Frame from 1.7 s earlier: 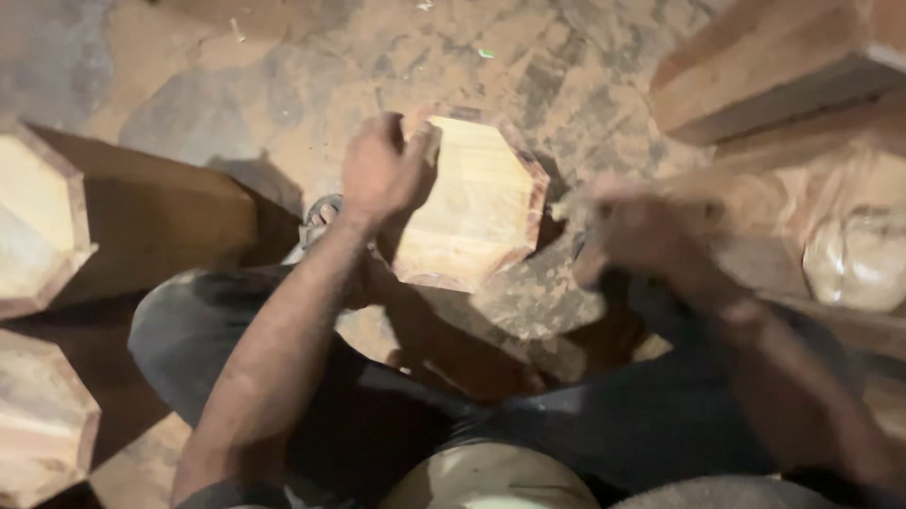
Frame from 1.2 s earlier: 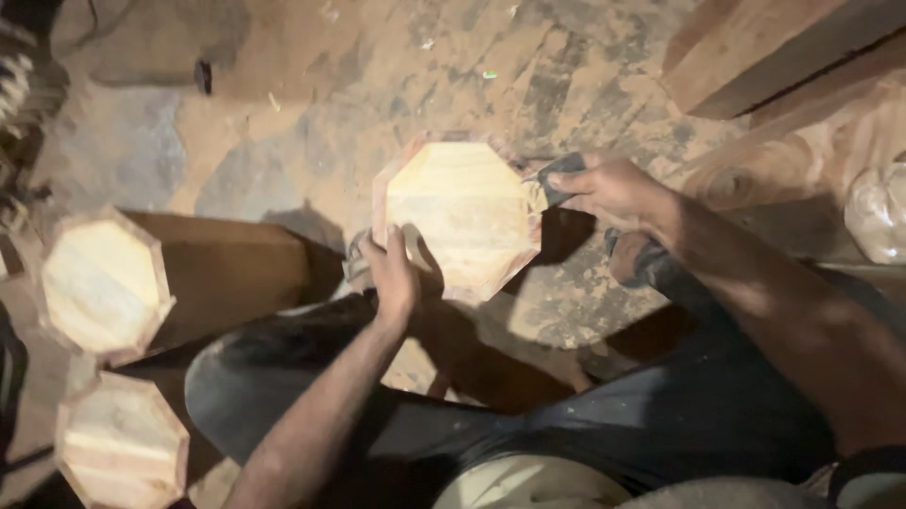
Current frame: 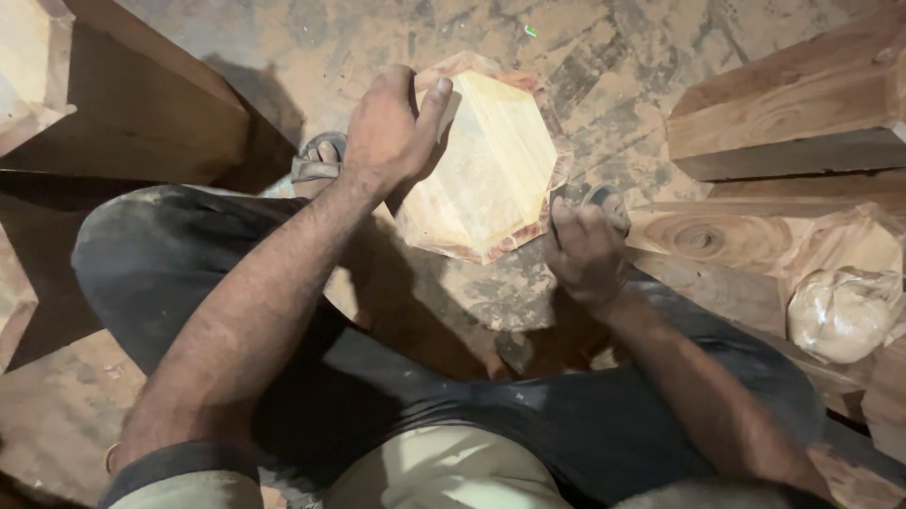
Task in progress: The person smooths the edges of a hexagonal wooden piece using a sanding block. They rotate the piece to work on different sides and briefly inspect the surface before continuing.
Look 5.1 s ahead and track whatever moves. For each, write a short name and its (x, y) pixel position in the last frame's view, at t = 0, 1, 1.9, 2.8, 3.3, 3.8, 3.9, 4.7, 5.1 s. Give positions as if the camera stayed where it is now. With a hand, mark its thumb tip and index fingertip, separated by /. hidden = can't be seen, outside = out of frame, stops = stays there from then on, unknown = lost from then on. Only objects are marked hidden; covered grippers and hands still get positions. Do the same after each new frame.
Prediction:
small dark sanding block: (561, 212) (579, 204) (577, 171) (580, 206) (572, 214) (576, 212) (582, 218) (590, 213) (577, 227)
left hand: (443, 85)/(414, 93) (465, 91)/(427, 87) stops
right hand: (550, 224)/(553, 205) (579, 216)/(566, 187) (591, 179)/(573, 164) (585, 213)/(571, 195) (566, 257)/(567, 212) (576, 251)/(576, 214) (583, 232)/(584, 207) (592, 229)/(581, 196) (589, 247)/(560, 222)

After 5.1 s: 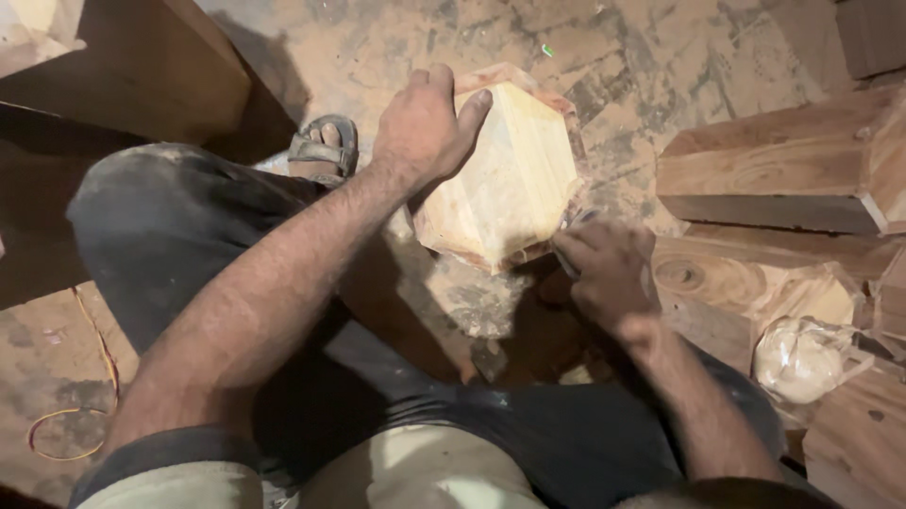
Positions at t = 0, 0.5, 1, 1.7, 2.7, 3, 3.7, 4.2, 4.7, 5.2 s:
octagonal wooden column with pale end: (497, 170) (497, 170) (498, 167) (500, 168) (492, 169) (490, 167) (499, 166) (510, 160) (539, 155) (543, 150)
small dark sanding block: (571, 247) (581, 194) (578, 239) (536, 261) (575, 236) (565, 229) (566, 244) (533, 243) (485, 247) (525, 243)
left hand: (483, 99)/(446, 91) (484, 97)/(447, 86) (489, 96)/(449, 87) (487, 96)/(448, 87) (475, 97)/(436, 87) (477, 97)/(437, 86) (485, 95)/(447, 86) (501, 86)/(464, 76) (541, 82)/(507, 68) (558, 77)/(521, 62)
right hand: (579, 268)/(556, 241) (580, 191)/(573, 176) (575, 269)/(571, 238) (560, 280)/(531, 251) (587, 235)/(576, 215) (568, 247)/(565, 227) (583, 258)/(560, 233) (524, 251)/(522, 240) (490, 254)/(481, 225) (542, 251)/(507, 226)

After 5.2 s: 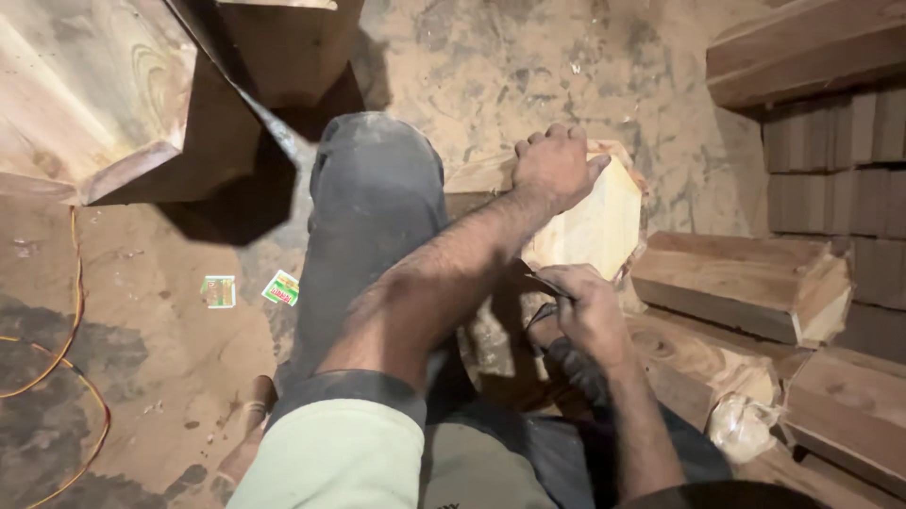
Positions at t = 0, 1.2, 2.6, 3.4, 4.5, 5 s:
octagonal wooden column with pale end: (573, 215) (531, 216) (540, 237) stops
small dark sanding block: (552, 286) (609, 268) (570, 302) (577, 300) (578, 298) (585, 299)
left hand: (605, 163)/(574, 141) (521, 161)/(481, 143) (574, 207)/(562, 151) (575, 210)/(560, 156) (572, 209)/(555, 158) (583, 182)/(561, 154)
right hand: (563, 297)/(541, 268) (604, 265)/(597, 230) (568, 331)/(556, 315) (562, 337)/(554, 311) (587, 331)/(578, 302) (520, 350)/(516, 338)

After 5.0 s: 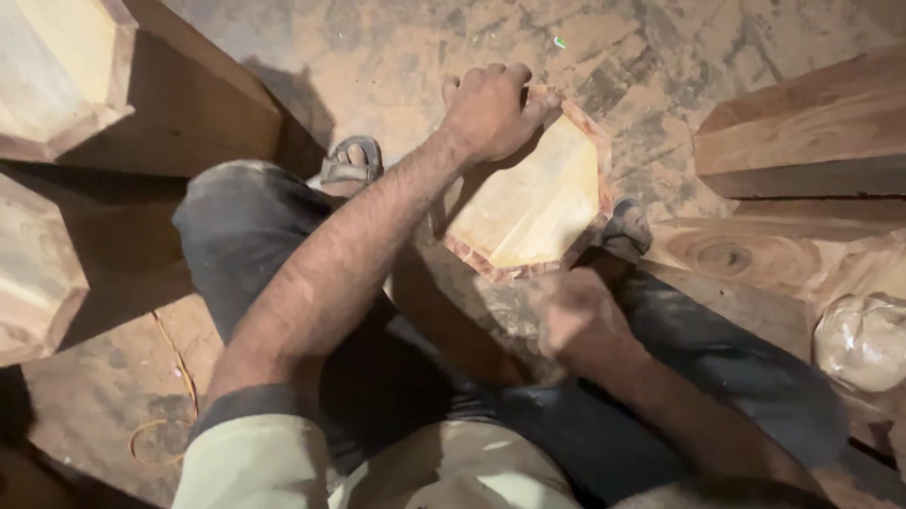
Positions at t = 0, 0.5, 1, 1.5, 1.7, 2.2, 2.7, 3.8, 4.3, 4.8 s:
octagonal wooden column with pale end: (525, 184) (512, 182) (512, 179) (512, 182) (510, 184) (531, 178) (522, 189) (516, 168) stops
small dark sanding block: (603, 237) (614, 235) (624, 233) (632, 199) (604, 181) (640, 162) (640, 185) hidden (578, 253) (553, 256)
left hand: (551, 104)/(522, 82) (467, 44)/(452, 58) (462, 77)/(466, 100) (418, 126)/(428, 114) (417, 146)/(425, 125) (441, 140)/(449, 123) (434, 147)/(434, 127) (440, 115)/(433, 109) (449, 117)/(443, 112) (443, 117)/(435, 111)
right hand: (545, 317)/(534, 306) (553, 304)/(554, 299) (614, 239)/(610, 218) (627, 194)/(629, 175) (600, 181)/(606, 160) (644, 163)/(626, 148) (614, 194)/(624, 178) (537, 266)/(543, 257) (580, 263)/(573, 246) (551, 259)/(558, 252)

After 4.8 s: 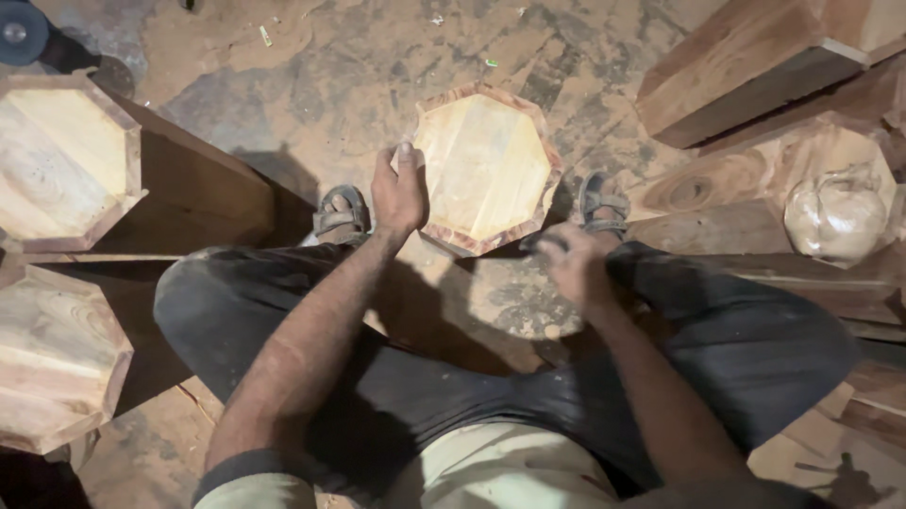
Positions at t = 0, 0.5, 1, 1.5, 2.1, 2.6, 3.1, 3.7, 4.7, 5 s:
small dark sanding block: (542, 243) (560, 242) (535, 259) (546, 240) (564, 245) (594, 245) (615, 183) (588, 196) (619, 219) (620, 208)
left hand: (406, 148)/(399, 147) (412, 144)/(407, 145) (417, 144)/(410, 146) (420, 143)/(409, 145) (550, 251)/(542, 245) (572, 313)/(561, 311) (532, 354)/(528, 341) (492, 210)/(470, 208) (411, 240)/(441, 134) (443, 217)/(446, 117)
right hand: (541, 247)/(546, 239) (561, 249)/(559, 242) (539, 264)/(540, 262) (544, 246)/(544, 245) (565, 252)/(565, 252) (613, 239)/(604, 232) (616, 178)/(620, 163) (578, 192)/(573, 175) (614, 214)/(602, 215) (622, 201)/(609, 191)

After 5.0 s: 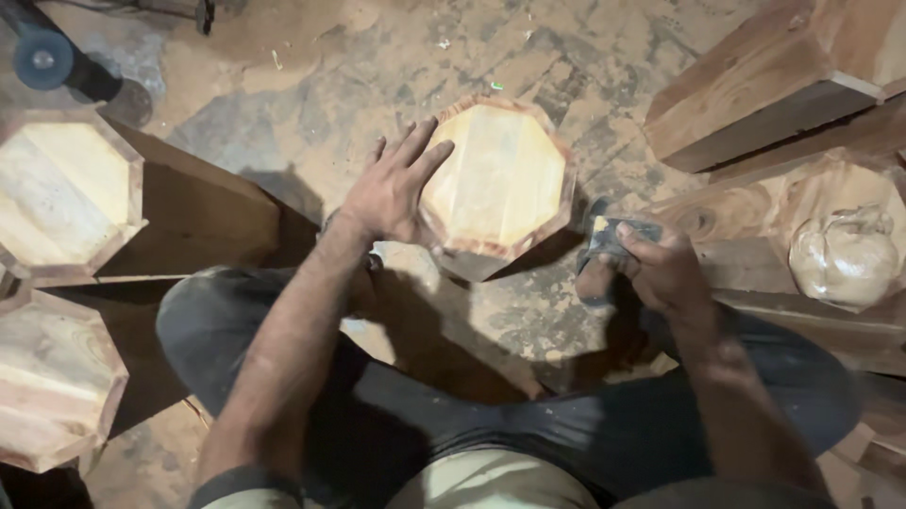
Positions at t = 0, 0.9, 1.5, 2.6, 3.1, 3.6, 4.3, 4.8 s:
octagonal wooden column with pale end: (494, 184) (450, 140) (493, 180) (524, 183) stops
small dark sanding block: (623, 236) (606, 241) (614, 250) (490, 222) (490, 230) (469, 236) (460, 244) (468, 240)
left hand: (443, 241)/(447, 142) (375, 123)/(354, 121) (436, 242)/(400, 232) (508, 241)/(436, 220) (514, 243)/(443, 221) (502, 238)/(440, 221) (491, 241)/(432, 219) (493, 242)/(435, 224)
right hand: (625, 229)/(612, 219) (593, 251)/(597, 236) (613, 244)/(601, 236) (485, 218)/(478, 211) (491, 230)/(474, 219) (476, 235)/(456, 220) (450, 247)/(444, 232) (468, 247)/(467, 243)

